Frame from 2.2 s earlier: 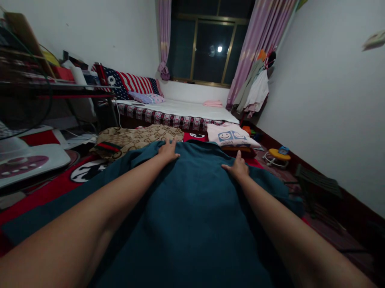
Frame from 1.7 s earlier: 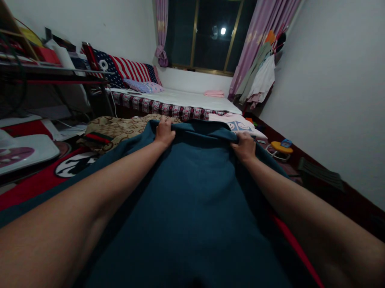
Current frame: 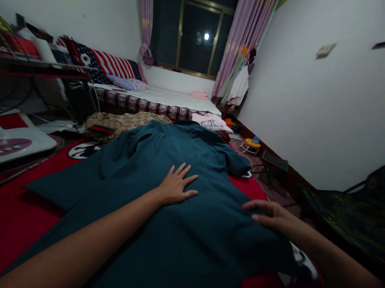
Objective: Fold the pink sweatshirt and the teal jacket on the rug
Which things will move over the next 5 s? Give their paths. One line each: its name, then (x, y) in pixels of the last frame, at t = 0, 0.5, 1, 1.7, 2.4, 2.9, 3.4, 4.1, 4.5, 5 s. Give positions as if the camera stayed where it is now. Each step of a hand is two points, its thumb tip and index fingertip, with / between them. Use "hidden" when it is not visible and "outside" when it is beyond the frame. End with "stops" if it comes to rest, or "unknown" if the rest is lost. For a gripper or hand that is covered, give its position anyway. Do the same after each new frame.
teal jacket: (174, 196) (167, 182) (167, 182) (165, 177) (169, 174) (168, 174) (169, 176) (167, 181) (173, 181) (184, 181)
left hand: (198, 193)/(198, 176) (193, 177)/(188, 163) (185, 175)/(187, 168) (121, 138)/(121, 137) (136, 133)/(135, 135) (127, 120)/(124, 122) (128, 123)/(130, 122) (75, 174)/(61, 173) unknown
right hand: (252, 219)/(241, 207) (200, 170)/(199, 155) (182, 153)/(184, 147) (181, 156)/(183, 151) (181, 156)/(183, 151) (181, 156)/(182, 151) (181, 156)/(182, 151) (181, 157)/(182, 151) (186, 148)/(183, 150) (215, 149)/(215, 148)

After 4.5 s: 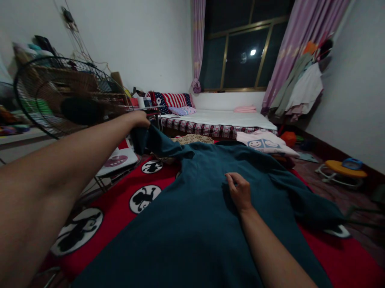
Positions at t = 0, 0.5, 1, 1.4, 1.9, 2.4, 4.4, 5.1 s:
teal jacket: (214, 210) (226, 216) (214, 220) (212, 216) (237, 217) (235, 210) (233, 183) (243, 183)
right hand: (229, 175)/(226, 176) (268, 178)/(268, 177) (233, 172)/(237, 162) (226, 170)/(225, 165) (254, 157)/(250, 150) (235, 175)/(233, 169) (223, 136)/(216, 140) (219, 150)/(218, 150)

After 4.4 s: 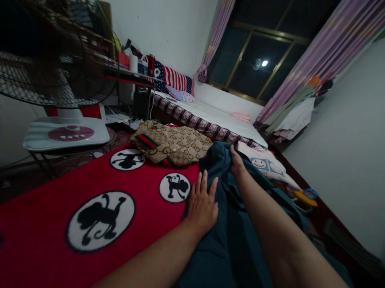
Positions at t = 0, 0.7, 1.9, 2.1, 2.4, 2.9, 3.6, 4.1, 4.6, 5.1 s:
teal jacket: (241, 220) (247, 217) (241, 213) (241, 216) (243, 220) (247, 223) (241, 237) (238, 237) (245, 243) (240, 240)
left hand: (213, 203)/(217, 178) (218, 205)/(216, 189) (218, 206)/(218, 190) (218, 205)/(216, 187) (216, 204)/(211, 185) (215, 204)/(209, 185) (215, 205)/(214, 188) (215, 204)/(215, 188) (216, 205)/(221, 195) (207, 185)/(205, 172)
right hand: (230, 144)/(221, 146) (217, 158)/(216, 156) (213, 155)/(214, 152) (208, 158)/(213, 151) (203, 160)/(206, 153) (202, 161)/(207, 156) (277, 204)/(291, 199) (311, 202)/(312, 201) (320, 187)/(307, 180) (251, 193)/(249, 185)

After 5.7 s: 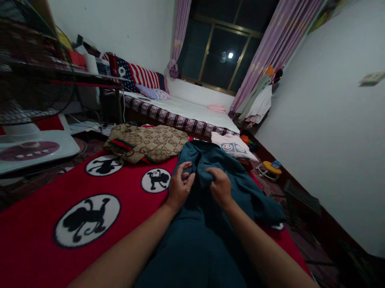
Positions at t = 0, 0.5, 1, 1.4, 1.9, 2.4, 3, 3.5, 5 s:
teal jacket: (214, 212) (213, 210) (213, 213) (212, 216) (205, 213) (212, 218) (210, 207) (209, 197) (212, 242)
left hand: (194, 173)/(190, 163) (194, 182)/(198, 179) (194, 185)/(197, 184) (175, 165)/(180, 166) (189, 173)/(190, 179) (192, 189)/(198, 183) (188, 178)/(183, 166) (186, 185)/(193, 174) (191, 187)/(189, 177)
right hand: (212, 177)/(206, 168) (252, 194)/(245, 192) (238, 191)/(238, 196) (237, 209)/(225, 222) (207, 212)/(213, 205) (236, 196)/(225, 191) (207, 181)/(203, 180) (194, 163)/(191, 157) (210, 279)/(185, 258)

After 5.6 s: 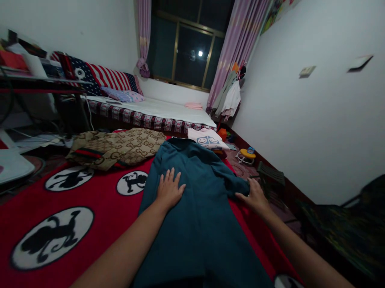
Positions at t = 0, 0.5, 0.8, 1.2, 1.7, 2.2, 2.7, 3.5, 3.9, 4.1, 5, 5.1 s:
teal jacket: (196, 208) (190, 208) (181, 207) (189, 209) (189, 211) (181, 220) (178, 226) (176, 237) (170, 214) (170, 214) (177, 192) (177, 192)
left hand: (184, 184)/(179, 172) (186, 182)/(189, 181) (190, 192)/(193, 193) (184, 182)/(189, 179) (182, 168)/(187, 164) (175, 137)/(181, 138) (152, 167)/(158, 165) (206, 199)/(202, 191) (180, 206)/(180, 186) (183, 190)/(182, 177) stops

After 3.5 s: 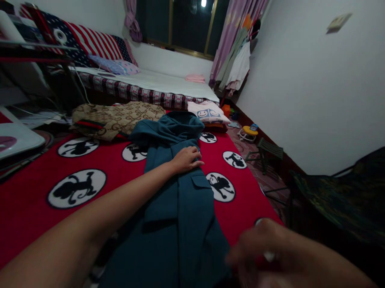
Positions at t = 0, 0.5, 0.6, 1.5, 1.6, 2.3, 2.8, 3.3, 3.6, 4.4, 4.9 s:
teal jacket: (177, 192) (172, 175) (172, 175) (179, 162) (179, 163) (179, 170) (172, 165) (171, 168) (171, 168) (170, 168) (174, 169)
left hand: (204, 165)/(201, 159) (180, 171)/(180, 155) (183, 158)/(182, 148) (185, 160)/(183, 149) (185, 160)/(183, 149) (182, 156)/(183, 151) (144, 131)/(147, 124) (138, 120)/(137, 119) (134, 129)/(142, 123) (149, 134)/(154, 133) (174, 140)/(167, 149)
right hand: (254, 282)/(234, 253) (184, 187)/(180, 173) (191, 166)/(185, 164) (191, 122)/(193, 122) (189, 125)/(193, 124) (183, 137)/(184, 129) (183, 134)/(184, 129) (183, 131)/(183, 129) (182, 132)/(183, 129) (182, 131)/(183, 129) (184, 129)/(183, 128)

